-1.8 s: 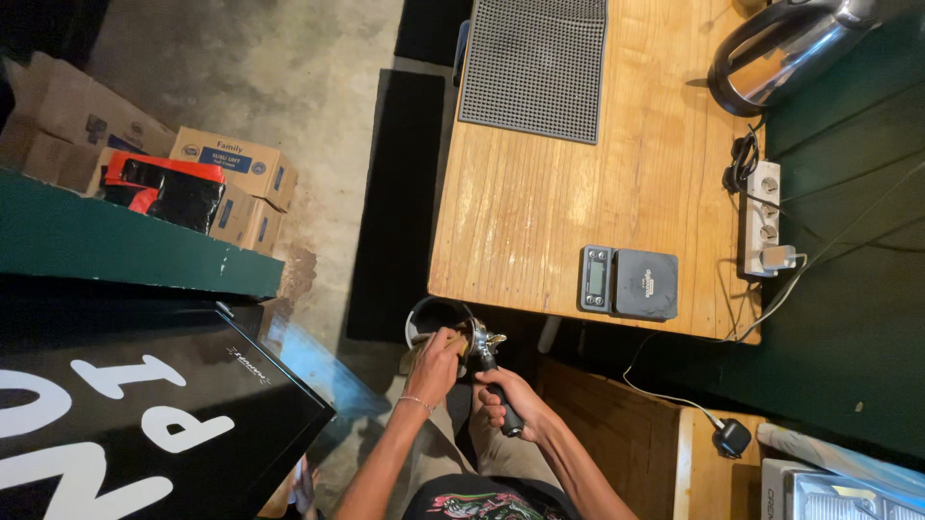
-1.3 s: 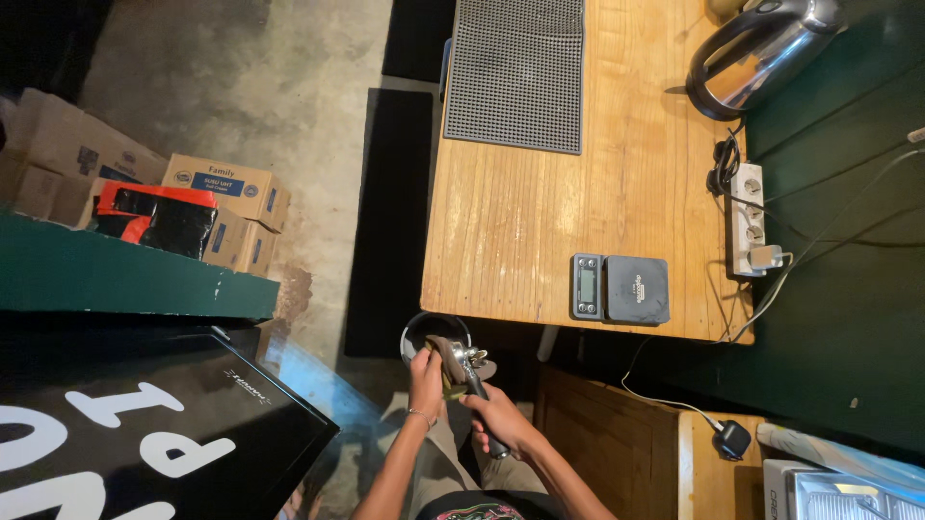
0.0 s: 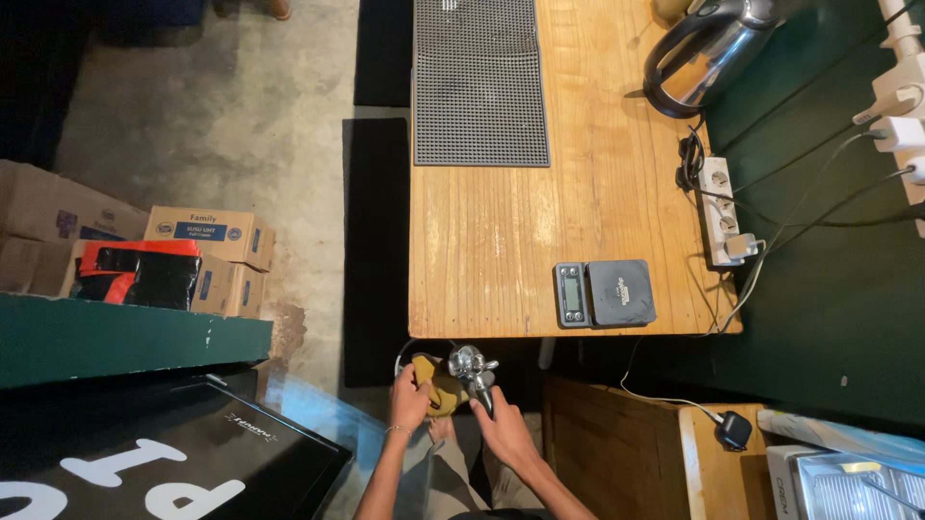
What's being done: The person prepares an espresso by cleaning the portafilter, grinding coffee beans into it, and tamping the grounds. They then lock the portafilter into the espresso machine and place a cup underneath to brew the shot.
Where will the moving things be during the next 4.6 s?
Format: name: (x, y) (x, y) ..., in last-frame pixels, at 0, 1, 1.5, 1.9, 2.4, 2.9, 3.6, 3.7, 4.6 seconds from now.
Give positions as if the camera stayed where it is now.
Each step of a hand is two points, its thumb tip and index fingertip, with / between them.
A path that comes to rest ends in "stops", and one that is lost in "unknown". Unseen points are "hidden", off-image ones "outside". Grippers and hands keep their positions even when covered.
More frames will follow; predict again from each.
steel portafilter with black handle: (476, 378) (523, 433) outside outside outside outside outside outside outside
left hand: (426, 381)/(425, 371) (511, 391)/(505, 367) (652, 509)/(661, 499) outside outside outside outside outside outside
right hand: (473, 402)/(482, 410) (516, 453)/(527, 458) outside outside outside outside outside outside outside

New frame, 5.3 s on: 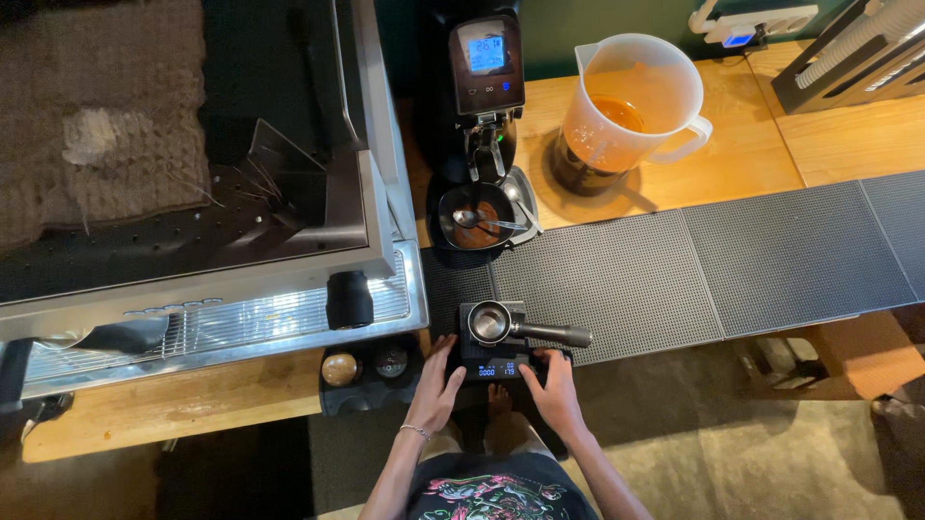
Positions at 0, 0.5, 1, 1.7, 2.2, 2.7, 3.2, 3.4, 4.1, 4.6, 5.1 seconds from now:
steel portafilter with black handle: (517, 329) (517, 329) (517, 329) (517, 329) (517, 329) (515, 325) (511, 321) (507, 275) (489, 171) stops
metal dosing ring: (490, 322) (490, 322) (490, 322) (490, 322) (490, 322) (490, 322) (492, 312) (491, 259) (484, 142) stops
left hand: (462, 369)/(453, 338) (464, 372)/(454, 339) (466, 373)/(455, 340) (466, 373)/(455, 339) (463, 366)/(455, 334) (458, 346)/(452, 316) (455, 318)/(454, 291) (455, 292)/(455, 267) (462, 244)/(462, 230) (460, 249)/(460, 237) (457, 261)/(460, 247)
right hand: (524, 369)/(535, 357) (539, 358)/(536, 344) (541, 357)/(538, 345) (539, 357)/(537, 343) (540, 368)/(533, 353) (534, 343)/(529, 312) (535, 340)/(538, 329) (522, 303)/(527, 299) (484, 193)/(488, 199) stops

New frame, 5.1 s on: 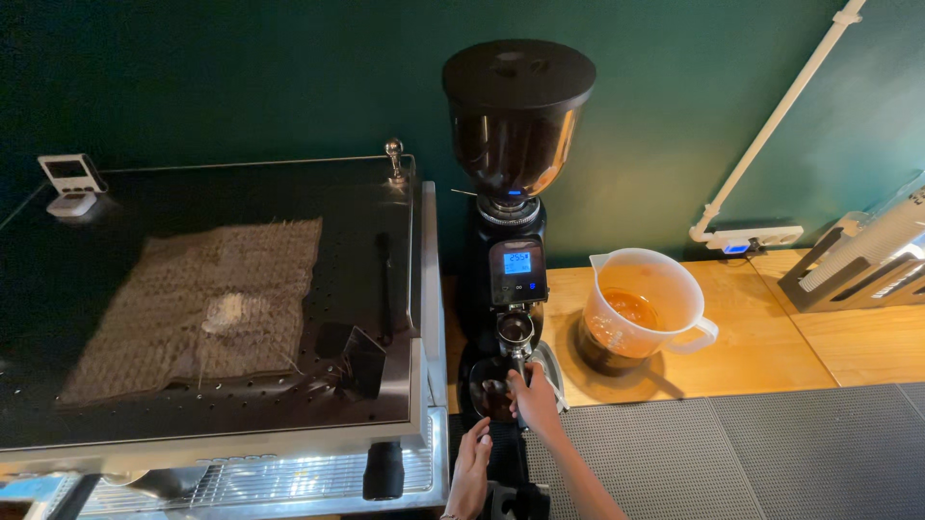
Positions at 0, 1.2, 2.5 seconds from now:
left hand: (484, 434)/(488, 419) outside/(476, 505) outside/(476, 509)
right hand: (512, 370)/(517, 372) outside/(552, 503) outside/(555, 503)

